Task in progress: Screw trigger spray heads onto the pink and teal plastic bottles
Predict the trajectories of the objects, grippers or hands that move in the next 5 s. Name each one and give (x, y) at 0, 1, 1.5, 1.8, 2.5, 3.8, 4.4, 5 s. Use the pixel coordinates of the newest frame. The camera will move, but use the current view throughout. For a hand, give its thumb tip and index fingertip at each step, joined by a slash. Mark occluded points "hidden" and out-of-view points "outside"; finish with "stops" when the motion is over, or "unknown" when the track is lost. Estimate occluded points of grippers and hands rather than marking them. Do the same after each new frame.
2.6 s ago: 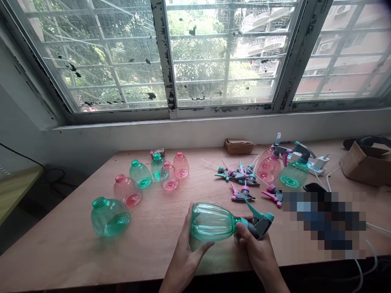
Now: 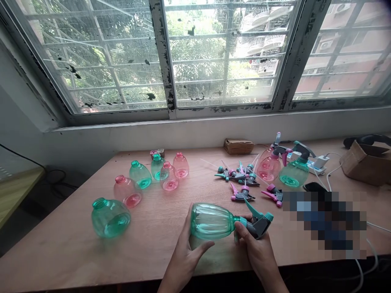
left hand: (210, 237)/(193, 205) (207, 233)/(193, 206) (206, 231)/(195, 205) (209, 234)/(193, 206) (208, 233)/(194, 205) (203, 227)/(196, 207) (206, 229)/(199, 214) (206, 229)/(197, 212)

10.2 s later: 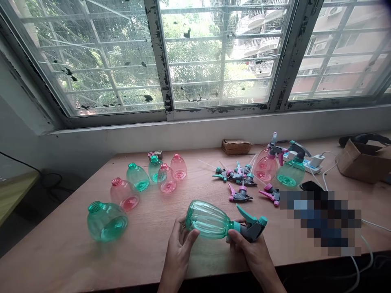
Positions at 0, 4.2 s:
teal ribbed plastic bottle: (208, 220) (281, 178)
teal and gray spray head: (252, 227) (285, 155)
right hand: (231, 226)/(235, 226) (249, 215)/(248, 196)

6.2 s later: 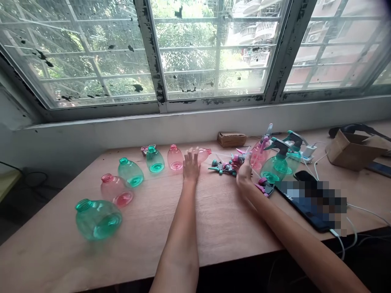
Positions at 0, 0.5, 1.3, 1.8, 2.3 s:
pink and gray spray head: (241, 160) (216, 151) (215, 149) (217, 149) (226, 155)
left hand: (201, 161)/(200, 149) (205, 159)/(201, 149) (199, 155)/(193, 149) (198, 154)/(194, 150) (198, 160)/(194, 156)
right hand: (250, 154)/(235, 157) (212, 149)/(210, 149) (210, 147)/(209, 146) (214, 147)/(212, 146) (217, 155)/(215, 153)

